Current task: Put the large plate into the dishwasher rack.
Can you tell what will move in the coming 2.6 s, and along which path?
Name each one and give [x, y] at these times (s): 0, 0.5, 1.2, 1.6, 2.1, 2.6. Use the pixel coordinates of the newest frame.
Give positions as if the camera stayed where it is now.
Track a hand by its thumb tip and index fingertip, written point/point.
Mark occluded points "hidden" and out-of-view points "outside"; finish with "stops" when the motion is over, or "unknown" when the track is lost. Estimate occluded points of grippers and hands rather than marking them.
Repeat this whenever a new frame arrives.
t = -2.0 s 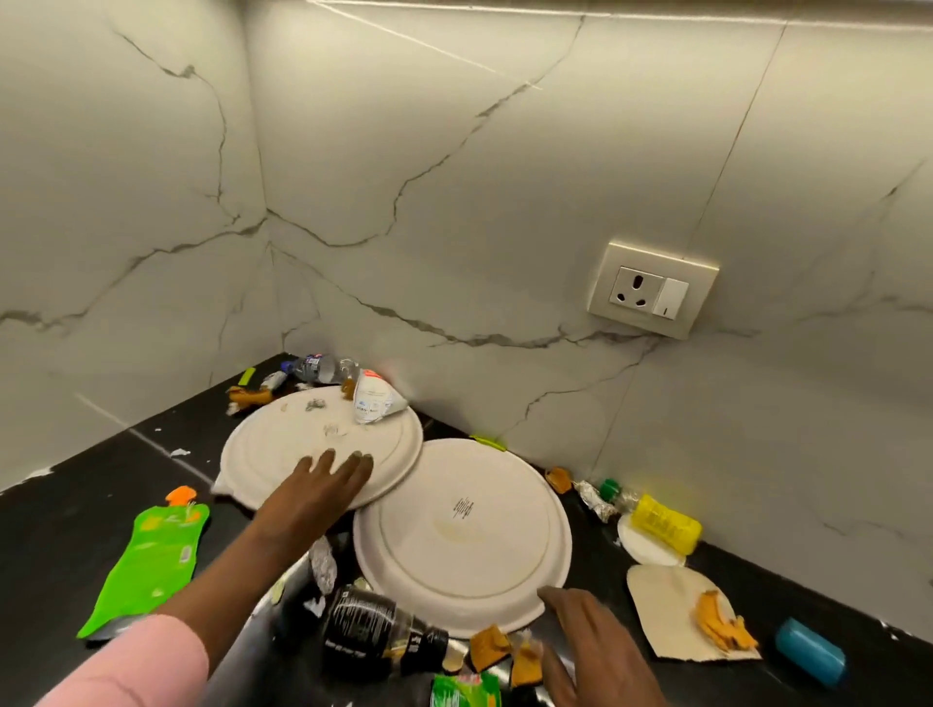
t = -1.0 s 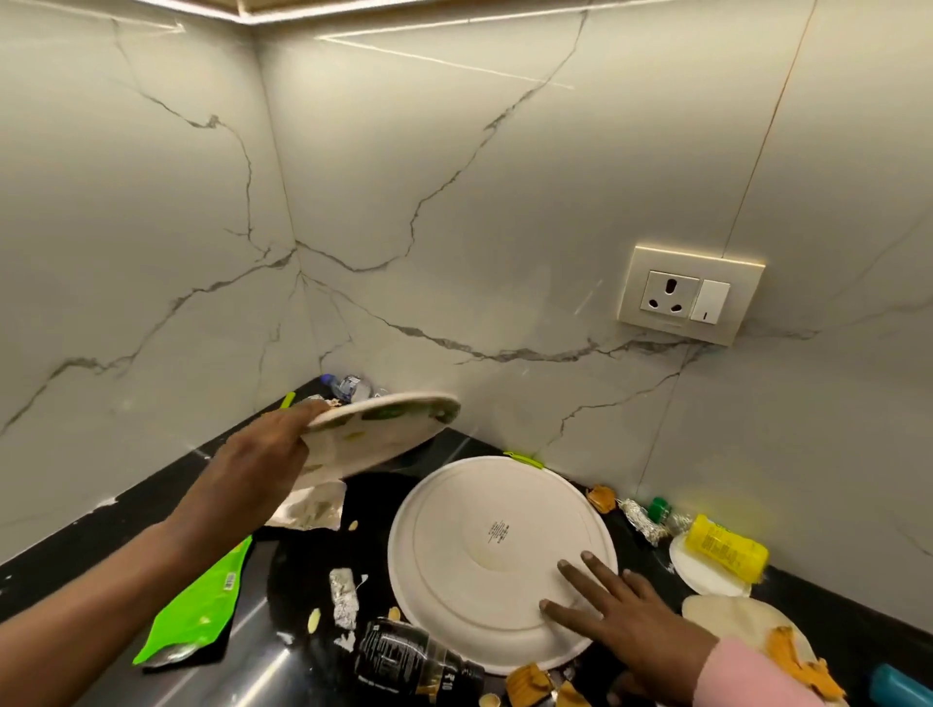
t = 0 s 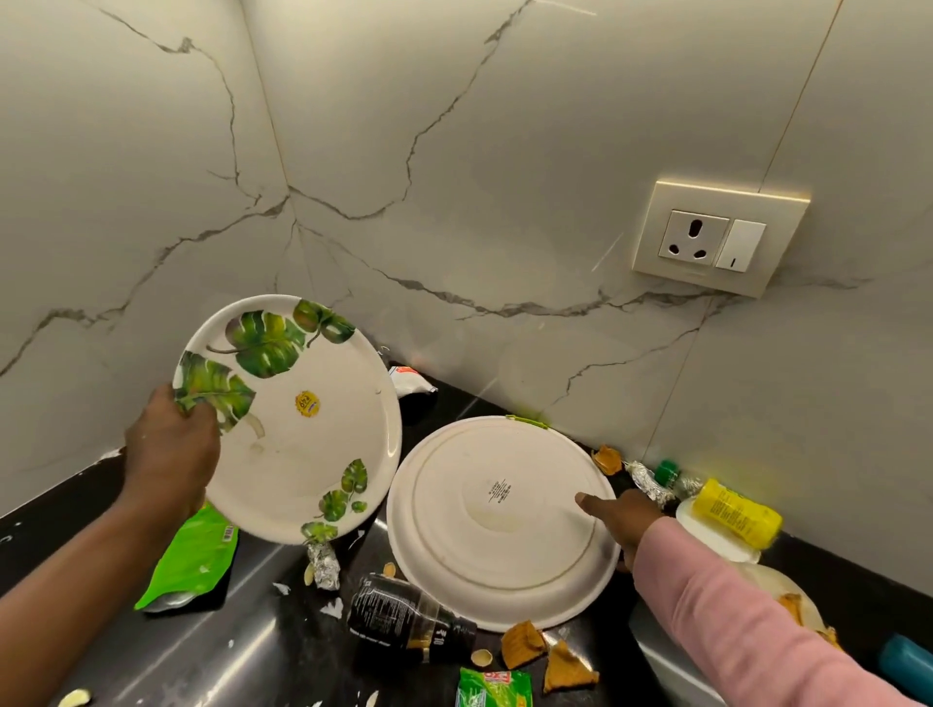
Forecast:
white plate with green leaf print: [289, 418] [306, 478] [395, 609] hidden hidden hidden
white plate with green leaf print: [503, 519] [493, 401] [408, 469] [398, 499] outside hidden
left hand: [201, 400]/[203, 396] [212, 490]/[224, 476] [239, 461]/[294, 470] [220, 505]/[239, 495] unknown
right hand: [570, 493]/[605, 503] [521, 375]/[527, 346] [504, 425]/[515, 429] [543, 478]/[542, 453] unknown

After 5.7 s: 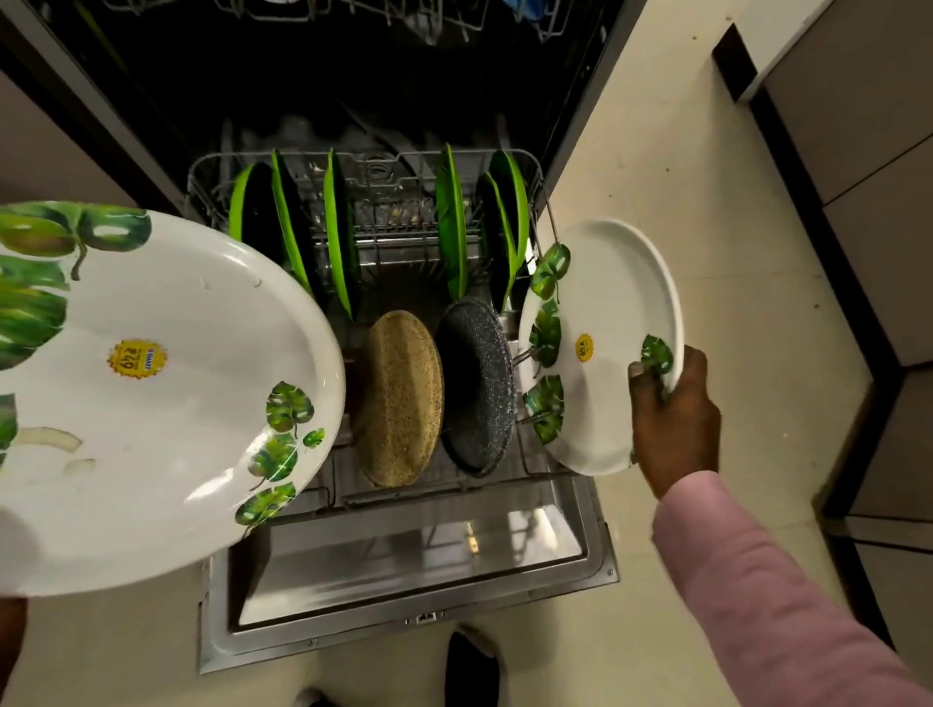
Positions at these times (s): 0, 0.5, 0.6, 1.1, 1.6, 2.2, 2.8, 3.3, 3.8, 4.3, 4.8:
white plate with green leaf print: hidden hidden hidden hidden [149, 348] [161, 333] stops
wire dishwasher plate rack: [386, 328] [386, 328] [386, 328] [386, 328] [386, 328] [386, 328] [386, 328] [386, 328] [381, 335] [378, 338] [372, 270]

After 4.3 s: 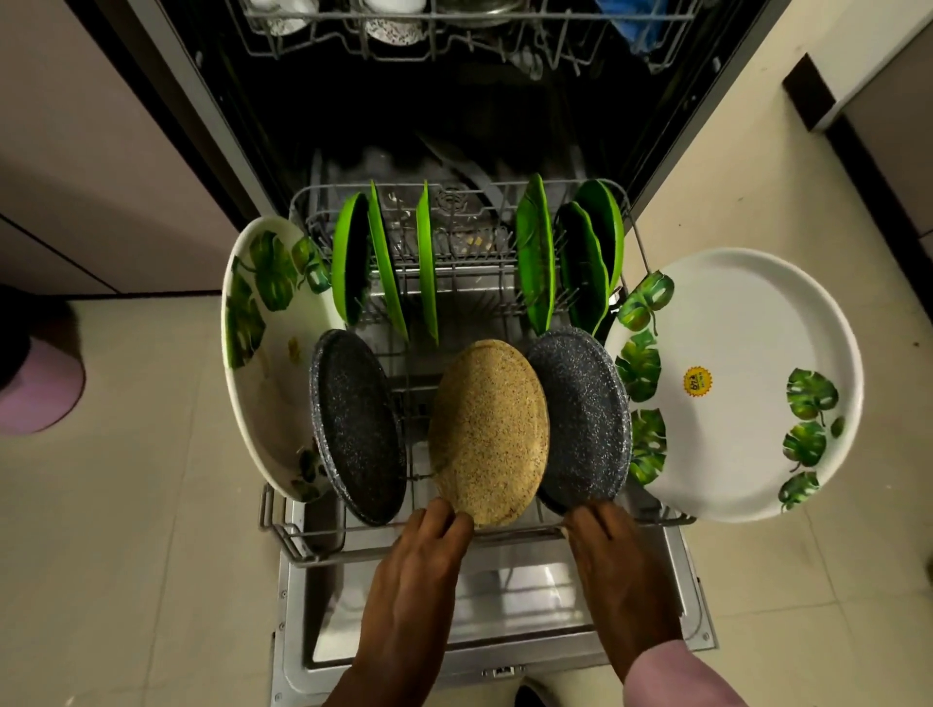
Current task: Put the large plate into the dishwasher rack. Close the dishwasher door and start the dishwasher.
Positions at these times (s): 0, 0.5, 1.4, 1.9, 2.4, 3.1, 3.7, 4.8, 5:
wire dishwasher plate rack: [469, 364] [461, 297] [447, 183] [440, 157] [439, 165] [449, 184] stops
steel dishwasher door: [493, 583] [493, 583] [493, 583] [493, 583] [493, 583] [493, 583] [493, 583] [476, 504] [484, 521]
left hand: [458, 577]/[477, 545] [453, 436]/[464, 426] [441, 219]/[445, 216] unknown
right hand: [573, 543]/[561, 529] [552, 455]/[543, 419] [537, 253]/[524, 221] [516, 157]/[509, 153] [509, 166]/[506, 167] [541, 332]/[525, 304] [514, 611]/[518, 563] [540, 695]/[528, 625] outside/[542, 638]

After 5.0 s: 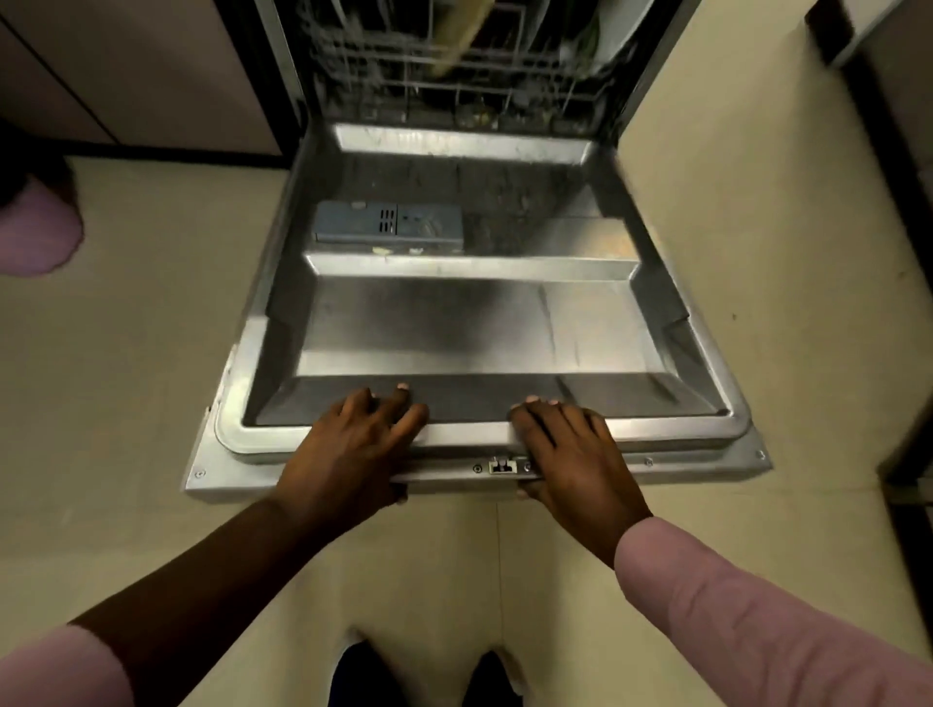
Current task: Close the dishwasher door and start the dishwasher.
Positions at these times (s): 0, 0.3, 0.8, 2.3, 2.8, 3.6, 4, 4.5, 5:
steel dishwasher door: [474, 299] [502, 207] outside outside outside outside hidden hidden hidden
left hand: [382, 528]/[407, 428] [400, 269]/[418, 133] outside outside outside outside unknown
right hand: [528, 503]/[520, 417] [597, 291]/[571, 141] outside outside outside outside outside unknown

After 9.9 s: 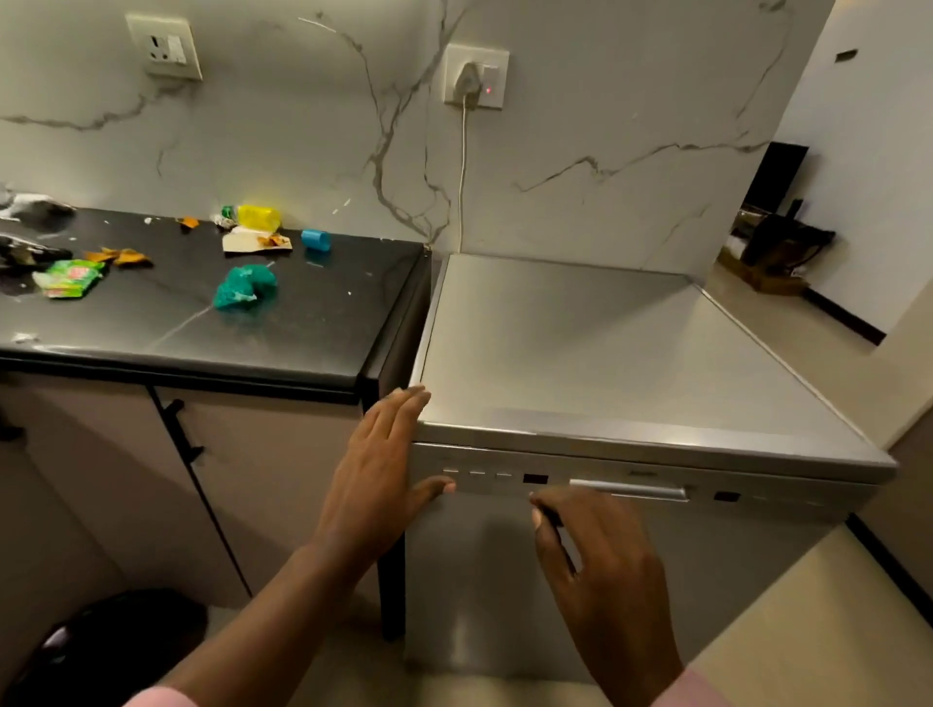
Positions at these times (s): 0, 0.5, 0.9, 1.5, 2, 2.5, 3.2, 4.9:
left hand: [456, 483]/[429, 388] [448, 465]/[443, 421] [435, 499]/[440, 406] [436, 495]/[442, 410] [436, 497]/[440, 413] [436, 499]/[441, 414] [445, 497]/[442, 414] [460, 481]/[443, 418]
right hand: [536, 522]/[532, 500] [476, 552]/[474, 525] [465, 521]/[461, 492] [468, 509]/[464, 480] [469, 514]/[461, 479] [511, 552]/[512, 507] [514, 551]/[505, 510] [565, 445]/[579, 439]

